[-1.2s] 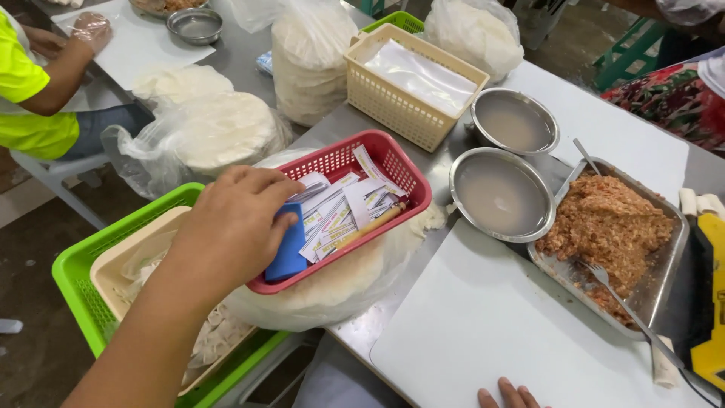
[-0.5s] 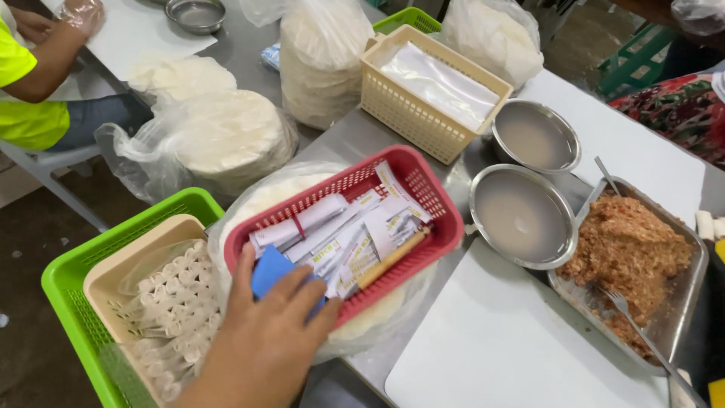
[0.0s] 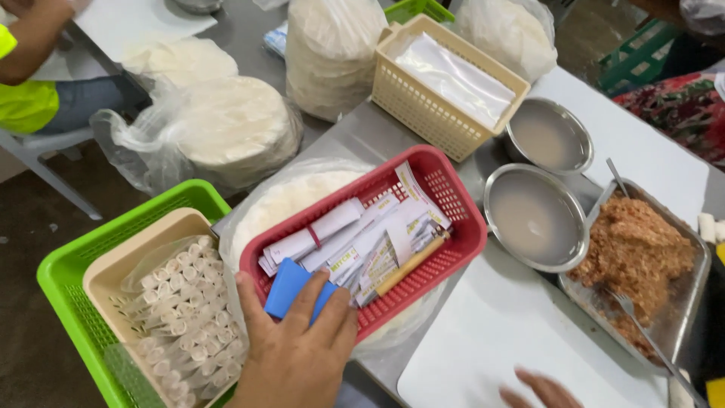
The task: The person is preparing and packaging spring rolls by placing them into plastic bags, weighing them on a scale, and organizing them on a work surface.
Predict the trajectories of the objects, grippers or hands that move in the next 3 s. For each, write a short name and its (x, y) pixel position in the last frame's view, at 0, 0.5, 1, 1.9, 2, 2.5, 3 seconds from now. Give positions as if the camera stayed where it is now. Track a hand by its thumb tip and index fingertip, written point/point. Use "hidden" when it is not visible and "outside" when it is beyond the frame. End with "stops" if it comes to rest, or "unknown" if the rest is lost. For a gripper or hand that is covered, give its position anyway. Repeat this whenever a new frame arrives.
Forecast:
flat blue plastic piece: (297, 291) (297, 291) (302, 292) (299, 215) (304, 205) (294, 220) (294, 220)
wooden pen: (406, 269) (406, 269) (381, 287) (400, 295) (408, 292) (607, 304) (651, 398)
left hand: (342, 326)/(353, 313) (346, 315)/(332, 291) (292, 281)/(309, 242) (287, 248)/(284, 238) (303, 255)/(308, 246) (315, 238)/(326, 249) (337, 229)/(350, 227)
right hand: (498, 380)/(488, 354) (406, 280)/(395, 272) (408, 278)/(383, 260) (391, 302)/(399, 288) (398, 300)/(390, 288) (585, 295)/(525, 286) (646, 382)/(594, 373)

